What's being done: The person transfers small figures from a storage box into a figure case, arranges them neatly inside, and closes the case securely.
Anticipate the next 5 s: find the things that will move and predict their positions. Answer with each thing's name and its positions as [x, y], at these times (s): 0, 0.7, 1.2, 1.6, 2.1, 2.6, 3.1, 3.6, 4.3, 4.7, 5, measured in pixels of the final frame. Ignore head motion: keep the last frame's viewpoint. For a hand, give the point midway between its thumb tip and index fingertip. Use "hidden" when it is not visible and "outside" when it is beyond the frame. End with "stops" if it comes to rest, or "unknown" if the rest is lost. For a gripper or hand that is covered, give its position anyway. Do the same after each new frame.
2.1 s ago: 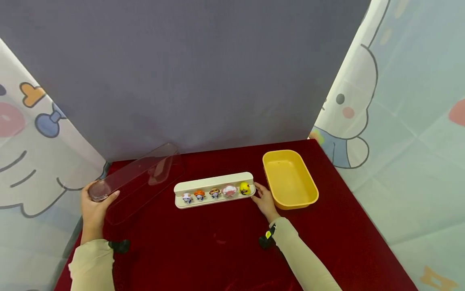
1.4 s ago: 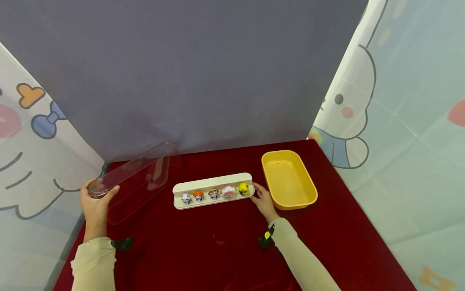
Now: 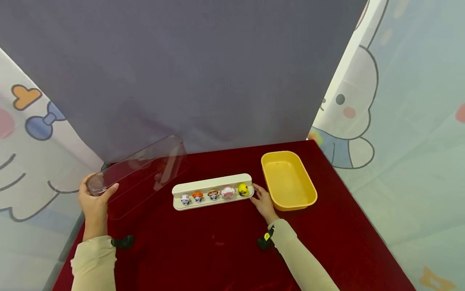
clear plastic case lid: [139, 175] [149, 168] [163, 165] [170, 165] [180, 168] [187, 168] [194, 169] [202, 171] [210, 175] stops
left hand: [99, 182] [103, 177] [116, 172] [124, 170] [134, 170] [142, 168] [149, 168] [158, 169] [169, 171] stops

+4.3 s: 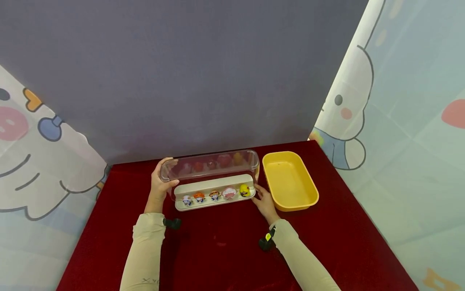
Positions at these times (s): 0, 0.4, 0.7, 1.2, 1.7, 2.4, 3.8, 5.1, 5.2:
left hand: [171, 171] [171, 172] [173, 173] [174, 174] [175, 175] [178, 175] [175, 180] stops

